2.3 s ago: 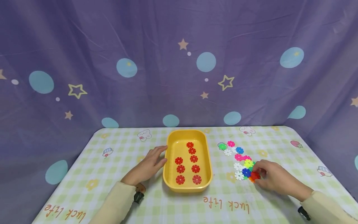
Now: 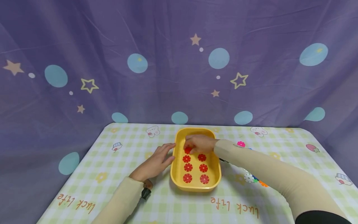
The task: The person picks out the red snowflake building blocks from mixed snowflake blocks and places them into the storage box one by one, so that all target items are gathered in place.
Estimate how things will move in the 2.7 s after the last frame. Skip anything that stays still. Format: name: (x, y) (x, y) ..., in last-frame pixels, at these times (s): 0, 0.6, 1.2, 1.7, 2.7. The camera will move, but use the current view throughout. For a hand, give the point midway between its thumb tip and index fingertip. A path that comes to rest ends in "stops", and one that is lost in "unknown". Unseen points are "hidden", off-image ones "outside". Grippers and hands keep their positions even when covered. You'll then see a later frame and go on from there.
red snowflake block: hidden hidden (273, 171) (271, 170) (220, 145)
right hand: (182, 152) (217, 147) (267, 172) (265, 172) (215, 146)

